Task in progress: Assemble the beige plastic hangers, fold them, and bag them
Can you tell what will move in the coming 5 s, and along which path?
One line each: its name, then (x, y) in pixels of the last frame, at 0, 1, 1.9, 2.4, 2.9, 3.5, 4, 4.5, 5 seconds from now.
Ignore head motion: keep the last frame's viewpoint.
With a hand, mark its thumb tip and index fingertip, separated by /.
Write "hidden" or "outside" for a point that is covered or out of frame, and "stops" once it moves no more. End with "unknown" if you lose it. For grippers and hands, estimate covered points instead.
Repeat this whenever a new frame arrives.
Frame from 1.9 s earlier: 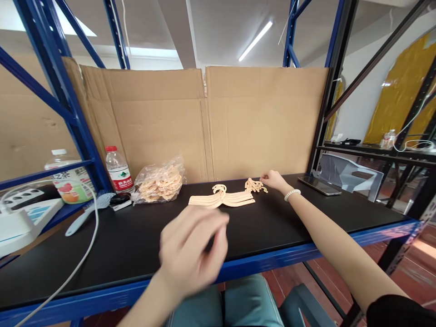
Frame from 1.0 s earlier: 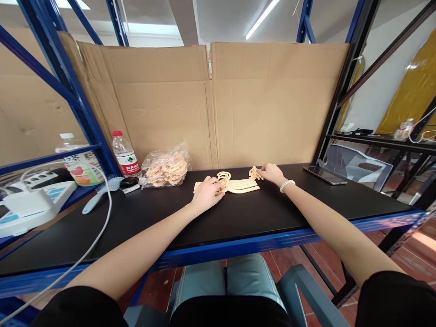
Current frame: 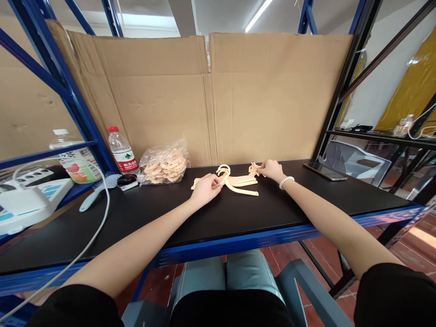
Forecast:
beige plastic hanger body: (224, 183) (218, 174) (213, 170) stops
beige hanger extension arm: hidden (253, 145) (259, 154) (251, 161) (250, 162) (258, 157) (256, 155) (251, 154) (248, 160)
left hand: (220, 185)/(218, 186) (217, 180)/(218, 177) (215, 172)/(215, 175) stops
right hand: (259, 171)/(261, 173) (254, 158)/(256, 158) (248, 163)/(251, 160) (244, 171)/(248, 170) (245, 173)/(248, 169) (247, 174)/(251, 167) (247, 169)/(249, 164) (245, 164)/(248, 166) (243, 170)/(247, 170)

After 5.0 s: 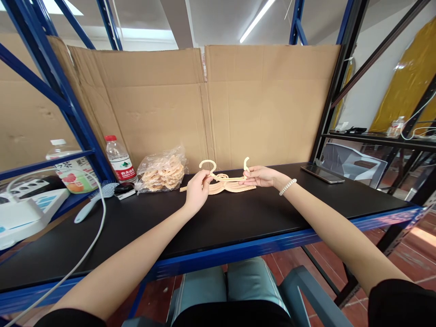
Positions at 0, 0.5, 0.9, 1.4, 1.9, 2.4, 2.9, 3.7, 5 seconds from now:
beige plastic hanger body: (212, 174) (210, 173) (206, 171) (201, 170) (207, 175) (221, 195) stops
beige hanger extension arm: (246, 165) (246, 162) (251, 159) (250, 159) (258, 181) (268, 194) (269, 194) (269, 194) (264, 194)
left hand: (211, 177)/(212, 179) (209, 176)/(212, 179) (210, 174)/(209, 177) (206, 171)/(206, 174) (209, 176)/(209, 179) (221, 196)/(220, 199) (207, 190)/(211, 190) (205, 196)/(213, 192) (203, 205)/(207, 205)
right hand: (242, 175)/(246, 175) (239, 175)/(245, 173) (239, 170)/(245, 169) (256, 156)/(256, 157) (262, 183)/(262, 182) (274, 197)/(273, 193) (254, 181)/(252, 181) (243, 187)/(241, 190) (245, 201)/(243, 201)

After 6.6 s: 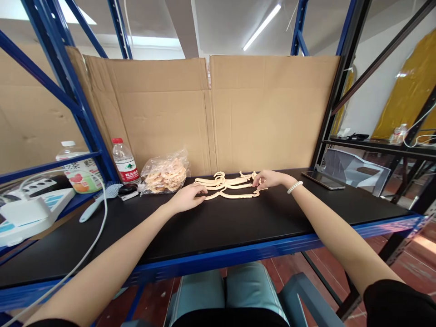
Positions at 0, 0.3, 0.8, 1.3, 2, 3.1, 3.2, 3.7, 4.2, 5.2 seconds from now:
beige plastic hanger body: (224, 186) (224, 186) (224, 186) (222, 185) (224, 178) (218, 180) (215, 179) (214, 181) stops
beige hanger extension arm: hidden hidden hidden hidden (261, 164) (254, 161) (256, 163) (258, 172) (254, 175) (252, 180)
left hand: (204, 198)/(206, 196) (204, 199)/(204, 202) (202, 193)/(203, 192) (208, 189)/(212, 189) (209, 182)/(212, 183) (207, 196)/(206, 196) stops
right hand: (256, 191)/(253, 188) (259, 198)/(261, 194) (266, 171)/(266, 174) (263, 180)/(259, 180) (262, 160)/(263, 162) (246, 173)/(247, 172) (248, 176)/(249, 177) (253, 183)/(251, 179) (251, 183)/(253, 183) (249, 189)/(252, 188)

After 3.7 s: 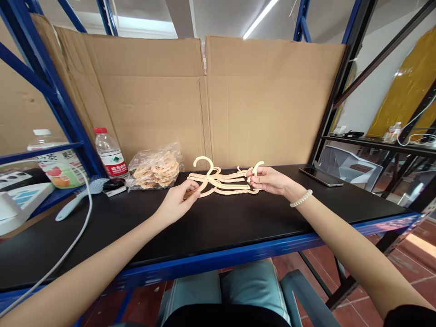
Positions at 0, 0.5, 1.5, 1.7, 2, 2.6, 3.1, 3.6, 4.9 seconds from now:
beige plastic hanger body: (208, 176) (207, 177) (209, 179) (209, 179) (207, 177) (205, 175) (203, 175) (196, 172) (213, 190)
beige hanger extension arm: (256, 168) (252, 171) (249, 176) (248, 175) (248, 172) (253, 163) (254, 165) (253, 170) (262, 190)
right hand: (251, 179)/(248, 175) (248, 180)/(250, 180) (245, 186)/(249, 184) (245, 186)/(250, 184) (242, 189)/(246, 184) (241, 179)/(245, 176) (240, 178)/(244, 176) (255, 170)/(255, 169) (262, 175)/(262, 177)

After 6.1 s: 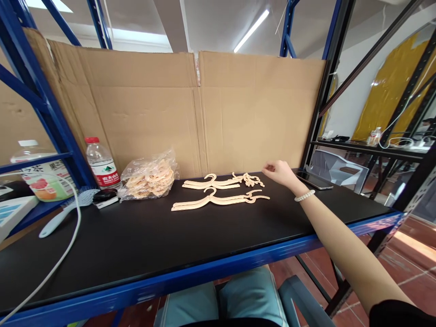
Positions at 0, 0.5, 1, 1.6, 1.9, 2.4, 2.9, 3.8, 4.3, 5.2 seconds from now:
beige plastic hanger body: (211, 184) (211, 184) (211, 184) (211, 184) (211, 184) (211, 184) (211, 184) (212, 186) (211, 186) (202, 165)
right hand: (267, 170)/(266, 173) (311, 175)/(307, 173) (323, 179)/(320, 177) (321, 184)/(321, 175) (321, 183)/(321, 174) (312, 164)/(309, 164) (246, 176)/(244, 176) (260, 188)/(267, 185) (266, 175)/(268, 176) (244, 174)/(248, 175)

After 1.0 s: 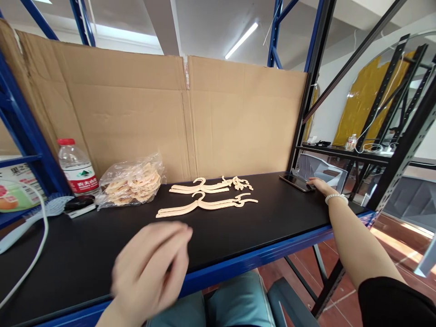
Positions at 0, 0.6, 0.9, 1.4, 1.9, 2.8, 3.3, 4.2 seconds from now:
beige plastic hanger body: (200, 188) (200, 188) (200, 188) (200, 188) (200, 188) (200, 191) (199, 191) (190, 170)
left hand: (186, 244)/(193, 221) (197, 240)/(201, 230) (196, 240)/(200, 231) (188, 220)/(195, 213) (178, 194)/(184, 190) (177, 194)/(186, 192) (176, 196)/(181, 198) (174, 189)/(177, 189)
right hand: (308, 183)/(305, 180) (307, 187)/(306, 179) (307, 187)/(306, 178) (298, 169)/(295, 168) (236, 180)/(234, 181) (249, 193)/(256, 189) (255, 180)/(257, 180) (232, 179)/(237, 180)

